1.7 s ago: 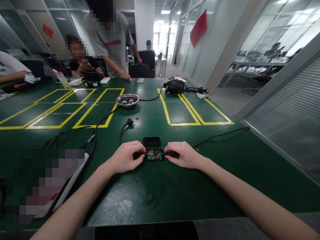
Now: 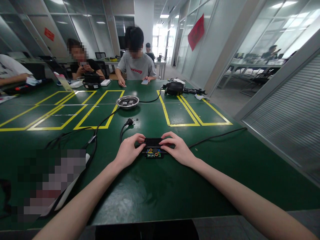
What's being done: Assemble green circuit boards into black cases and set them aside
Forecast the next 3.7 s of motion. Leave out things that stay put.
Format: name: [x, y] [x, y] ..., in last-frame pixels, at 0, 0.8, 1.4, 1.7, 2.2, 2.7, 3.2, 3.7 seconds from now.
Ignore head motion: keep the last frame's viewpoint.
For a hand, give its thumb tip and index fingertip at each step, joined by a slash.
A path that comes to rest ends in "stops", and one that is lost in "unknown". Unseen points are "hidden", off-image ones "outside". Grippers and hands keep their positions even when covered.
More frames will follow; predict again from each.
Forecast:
black case base: [154, 157] [154, 157] [154, 157] [154, 158] [155, 154] [152, 150] [156, 148] [157, 147]
black case lid: [153, 142] [154, 143] [153, 149] [154, 152] [154, 150] [152, 145] [156, 145] [157, 143]
left hand: [144, 144]/[146, 140] [145, 144]/[147, 139] [142, 150]/[148, 149] [147, 156]/[149, 154] [150, 155]/[152, 147] [154, 151]/[149, 148] [153, 152]/[150, 142] [154, 150]/[152, 144]
right hand: [161, 146]/[159, 147] [161, 146]/[158, 139] [161, 150]/[159, 148] [161, 157]/[159, 154] [158, 156]/[154, 148] [162, 152]/[154, 149] [160, 151]/[157, 144] [160, 151]/[158, 142]

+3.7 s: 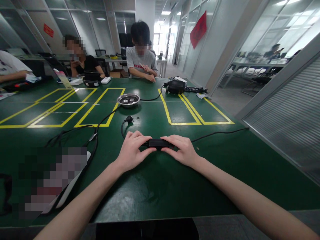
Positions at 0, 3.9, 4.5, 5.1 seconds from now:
green circuit board with power cord: hidden [207, 119] [153, 149] [153, 150]
black case base: [158, 146] hidden [154, 155] [155, 160]
left hand: [155, 149]/[153, 143] [149, 145]/[144, 156] [152, 151]/[153, 147] [148, 155]/[152, 147]
right hand: [161, 149]/[159, 141] [202, 122]/[206, 119] [155, 156]/[150, 147] [149, 176]/[148, 144]

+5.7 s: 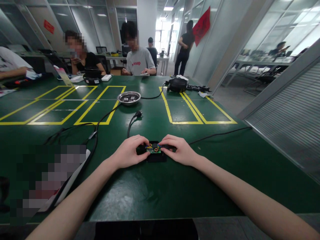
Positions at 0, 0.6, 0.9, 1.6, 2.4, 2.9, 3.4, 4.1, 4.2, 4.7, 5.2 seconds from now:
black case base: [157, 158] [157, 158] [157, 158] [157, 158] [157, 158] [157, 158] [157, 158] [154, 155] [154, 155] [153, 155] [153, 153]
left hand: [148, 152]/[149, 147] [148, 155]/[153, 142] [148, 157]/[154, 140] [148, 157]/[154, 140] [148, 152]/[153, 143] [144, 147]/[147, 143] [143, 153]/[143, 153] [144, 149]/[145, 153] [143, 149]/[145, 152] [142, 149]/[143, 152] [142, 147]/[141, 152]
right hand: [161, 149]/[157, 148] [160, 147]/[158, 148] [160, 146]/[158, 147] [158, 148]/[158, 149] [157, 146]/[155, 147] [159, 145]/[159, 145] [163, 151]/[162, 152] [164, 151]/[162, 151] [165, 152]/[162, 151] [161, 154]/[165, 153] [162, 152]/[162, 151]

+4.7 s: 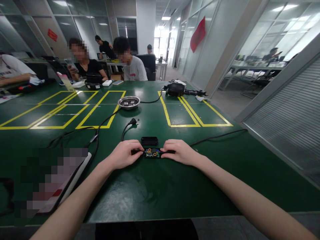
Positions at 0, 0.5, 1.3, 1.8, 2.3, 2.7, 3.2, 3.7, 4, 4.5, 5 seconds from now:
black case base: [153, 157] [152, 155] [153, 156] [153, 156] [153, 156] [153, 155] [153, 154] [154, 152] [153, 151] [154, 151] [158, 147]
black case lid: [150, 141] [150, 141] [151, 142] [152, 143] [151, 146] [153, 150] [153, 149] [153, 147] [153, 146] [154, 146] [158, 143]
left hand: [142, 152]/[143, 154] [142, 150]/[141, 155] [142, 142]/[143, 142] [142, 142]/[144, 143] [143, 143]/[143, 148] [148, 152]/[149, 149] [152, 155]/[148, 151] [153, 152]/[150, 149] [153, 153]/[150, 148] [153, 154]/[150, 148] [150, 149]/[152, 139]
right hand: [160, 157]/[164, 156] [162, 154]/[162, 153] [158, 142]/[157, 141] [159, 144]/[156, 139] [159, 149]/[157, 147] [157, 155]/[154, 149] [155, 156]/[153, 148] [155, 153]/[153, 147] [154, 152]/[152, 146] [155, 155]/[151, 143] [161, 148]/[152, 140]

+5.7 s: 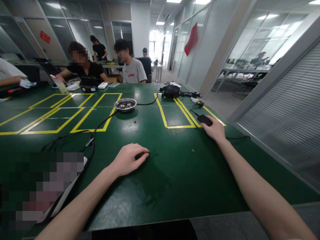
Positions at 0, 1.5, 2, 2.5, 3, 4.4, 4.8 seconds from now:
green circuit board with power cord: hidden [208, 124] [204, 124] [201, 124] [154, 161] [152, 153] [151, 152]
black case base: [205, 123] hidden hidden hidden hidden [153, 164] [153, 164]
black case lid: [205, 119] hidden hidden hidden hidden [151, 143] [151, 143]
left hand: [147, 154]/[149, 155] [147, 154]/[149, 154] [147, 154]/[149, 154] [148, 154]/[150, 154] [152, 170]/[152, 156] [149, 165]/[151, 149] [149, 157]/[152, 150]
right hand: [202, 123]/[204, 117] [210, 121]/[212, 120] unknown

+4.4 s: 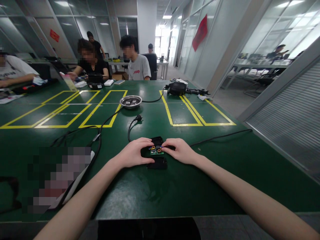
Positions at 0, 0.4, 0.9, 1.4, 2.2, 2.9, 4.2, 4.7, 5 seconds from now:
green circuit board with power cord: [157, 150] [155, 149] [156, 148] [158, 152] [157, 157] [156, 151] stops
black case base: [157, 165] [157, 165] [157, 165] [157, 165] [157, 165] [157, 154] stops
left hand: [153, 162]/[155, 146] [153, 154]/[156, 147] [145, 148]/[146, 148] [148, 150]/[147, 153] [148, 158]/[146, 159] [145, 150]/[144, 156] [147, 142]/[146, 143] [144, 146]/[146, 147] [146, 144]/[147, 146]
right hand: [161, 149]/[160, 151] [160, 148]/[157, 144] [162, 147]/[159, 144] [170, 149]/[170, 153] [168, 155]/[169, 158] [166, 151]/[165, 155] [162, 142]/[159, 138] [162, 146]/[160, 143] [161, 144]/[160, 143]

